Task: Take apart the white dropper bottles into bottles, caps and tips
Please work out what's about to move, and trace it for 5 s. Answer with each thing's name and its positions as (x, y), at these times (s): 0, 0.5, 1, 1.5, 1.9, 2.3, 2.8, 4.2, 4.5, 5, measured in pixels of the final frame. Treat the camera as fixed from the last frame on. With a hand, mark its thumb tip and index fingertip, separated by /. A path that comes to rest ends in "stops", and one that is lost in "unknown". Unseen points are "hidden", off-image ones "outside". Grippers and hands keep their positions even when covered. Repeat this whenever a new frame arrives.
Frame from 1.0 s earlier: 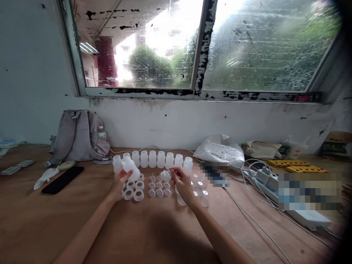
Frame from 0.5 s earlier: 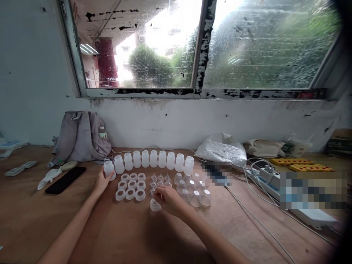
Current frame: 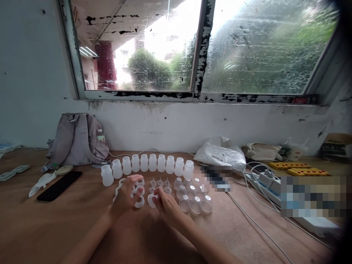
white screw ring: (152, 200) (153, 201) (143, 200) (120, 186) (109, 190) stops
white screw ring: (139, 202) (139, 202) (139, 202) (139, 202) (139, 202) (139, 202) (139, 202) (140, 193) (140, 196) (162, 207)
clear silicone tip: (156, 198) (156, 200) (165, 198) (153, 208) (150, 208) (150, 208) (150, 208) (150, 208) (150, 208) hidden
left hand: (141, 189)/(143, 178) (154, 210)/(155, 196) (142, 207)/(148, 194) (123, 189)/(122, 179) (111, 193)/(109, 185) (111, 194)/(112, 186) (109, 192)/(113, 188) (137, 202)/(142, 198) (137, 204)/(141, 198) (162, 217)/(163, 207)
right hand: (156, 199)/(154, 198) (160, 203)/(155, 196) (165, 202)/(161, 195) (153, 211)/(152, 205) (155, 209)/(152, 201) (157, 209)/(153, 202) (170, 209)/(167, 206) (167, 207)/(164, 193) (161, 200)/(162, 196) (179, 209)/(173, 200)

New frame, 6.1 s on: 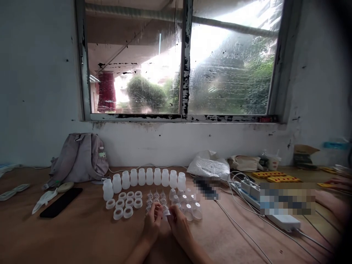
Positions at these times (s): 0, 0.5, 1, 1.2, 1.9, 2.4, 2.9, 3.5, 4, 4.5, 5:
frosted white bottle: (108, 190) (108, 190) (108, 190) (108, 190) (108, 190) (108, 190) (108, 190) (107, 188) (130, 196) (151, 215) (153, 220)
white screw ring: (165, 211) (167, 216) (168, 216) (169, 216) (170, 216) (167, 214) (163, 212) (162, 213) (161, 211) (160, 212) (161, 218)
clear silicone tip: (164, 210) (167, 215) (167, 214) (168, 215) (168, 213) (166, 212) (162, 209) (163, 210) (164, 210) (163, 212) (165, 217)
left hand: (162, 208)/(163, 209) (166, 216)/(166, 217) (165, 219)/(167, 219) (164, 221)/(166, 220) (165, 212)/(164, 209) (167, 214)/(166, 210) (162, 211)/(161, 203) (114, 183)/(102, 177) (131, 201)/(130, 190) (151, 221)/(154, 208) (153, 226)/(156, 211)
right hand: (170, 215)/(169, 215) (171, 216)/(170, 215) (172, 218)/(172, 216) (172, 219)/(172, 216) (172, 213)/(172, 211) (169, 214)/(166, 211) (166, 217)/(162, 205) (164, 220)/(166, 213) (165, 214)/(164, 209) (165, 215)/(162, 212) (168, 219)/(168, 219)

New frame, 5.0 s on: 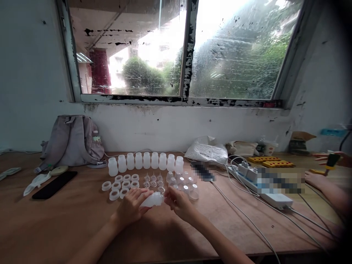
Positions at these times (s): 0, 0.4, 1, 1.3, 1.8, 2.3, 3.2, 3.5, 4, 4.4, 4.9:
frosted white bottle: (150, 199) (149, 202) (152, 204) (152, 203) (152, 202) (144, 199) (145, 201) (145, 200) (110, 165) (103, 169) (102, 173)
white screw ring: (158, 198) (158, 198) (161, 203) (162, 202) (160, 197) (155, 194) (156, 195) (156, 194) (112, 154) (102, 162) (102, 164)
clear silicone tip: (163, 197) (162, 197) (162, 195) (162, 195) (162, 193) (158, 192) (160, 192) (159, 191) (112, 148) (102, 158) (102, 160)
clear dome cap: hidden hidden hidden hidden hidden (173, 190) (161, 192) (160, 191) (112, 149) (102, 159) (102, 161)
left hand: (150, 205)/(153, 192) (152, 210)/(153, 192) (156, 214)/(156, 198) (159, 214)/(158, 197) (157, 211)/(156, 193) (152, 203)/(153, 191) (153, 205)/(154, 194) (153, 205)/(153, 192) (119, 166)/(116, 161) (109, 170)/(105, 168) (119, 188)/(117, 186)
right hand: (165, 198)/(166, 199) (164, 200)/(163, 193) (161, 198)/(161, 207) (162, 200)/(164, 204) (163, 191)/(167, 199) (174, 188)/(176, 186) (165, 189)/(167, 189) (163, 189)/(166, 189) (164, 182)/(162, 185) (161, 189)/(161, 192) (156, 195)/(155, 195)

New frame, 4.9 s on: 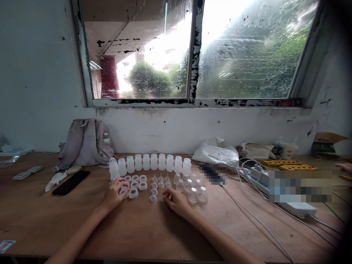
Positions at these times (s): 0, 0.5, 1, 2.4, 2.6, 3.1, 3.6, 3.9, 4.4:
frosted white bottle: (123, 168) (123, 168) (123, 168) (123, 168) (123, 168) (123, 168) (122, 165) (126, 165) (159, 191)
white screw ring: (133, 193) (155, 194) (155, 201) (162, 189) (163, 188) (168, 183) (168, 186) (169, 183) (171, 182)
clear silicone tip: (153, 199) (153, 199) (155, 201) (162, 188) (163, 187) (168, 182) (168, 184) (169, 182) (173, 180)
left hand: (128, 188)/(126, 186) (155, 199)/(155, 192) (159, 209)/(160, 196) (162, 195)/(165, 184) (162, 197)/(166, 183) (138, 172)/(134, 163) (124, 165)/(123, 163) (128, 164)/(128, 162) (157, 182)/(159, 181)
right hand: (164, 197)/(163, 196) (162, 199)/(157, 198) (166, 196)/(158, 192) (168, 187)/(167, 185) (169, 188)/(167, 185) (172, 188)/(166, 178) (170, 187)/(165, 181) (169, 183)/(167, 177) (174, 177)/(172, 173)

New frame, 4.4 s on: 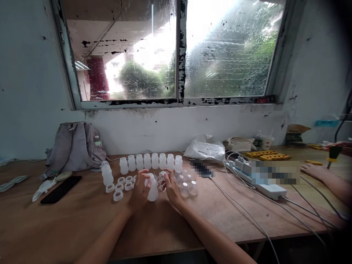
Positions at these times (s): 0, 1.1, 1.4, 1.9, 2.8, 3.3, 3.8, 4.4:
frosted white bottle: (152, 188) (148, 182) (146, 184) (145, 184) (147, 186) (151, 183) stops
white screw ring: (163, 178) (157, 177) (156, 179) (155, 179) (157, 181) (158, 178) (158, 178) (160, 181)
left hand: (149, 180)/(151, 178) (151, 185)/(150, 175) (147, 183)/(148, 179) (146, 182)/(147, 179) (147, 182)/(150, 179) (155, 189)/(153, 178) (155, 188)/(152, 176) (155, 192)/(153, 179)
right hand: (166, 174)/(164, 170) (161, 176)/(160, 173) (161, 176)/(158, 174) (161, 177)/(159, 175) (162, 174)/(163, 182) (159, 177)/(158, 175) (160, 178)/(160, 173) (179, 172)/(180, 170)

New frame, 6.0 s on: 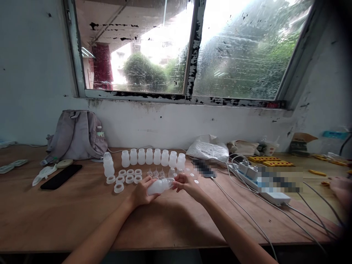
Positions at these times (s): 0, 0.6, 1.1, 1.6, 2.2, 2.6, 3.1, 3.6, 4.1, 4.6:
frosted white bottle: (157, 187) (155, 180) (155, 185) (144, 168) (119, 161) (118, 161) (121, 163) (117, 162) stops
white screw ring: (166, 183) (159, 173) (156, 174) (142, 157) (117, 152) stops
clear silicone tip: (170, 182) (160, 170) (156, 170) (141, 153) hidden hidden hidden hidden hidden (117, 150)
clear silicone tip: (164, 185) (164, 185) (164, 185) (164, 185) (164, 185) (164, 185) (163, 185) (163, 184) (162, 186) (157, 194)
clear dome cap: (170, 182) (160, 170) (156, 171) (141, 153) (117, 150) stops
left hand: (159, 195)/(160, 181) (161, 187)/(156, 171) (156, 172)/(158, 167) (142, 152)/(141, 150) (121, 150)/(118, 148) (118, 150)/(116, 148) (128, 156)/(129, 152) (118, 151)/(116, 147) (130, 162)/(130, 158) (147, 178)/(146, 176)
right hand: (173, 181)/(175, 182) (162, 171)/(160, 166) (163, 170)/(161, 165) (170, 167)/(170, 163) (169, 170)/(168, 167) (168, 172)/(167, 169) (166, 182)/(165, 177) (165, 183)/(164, 181) (163, 185)/(162, 182) (165, 190)/(156, 184)

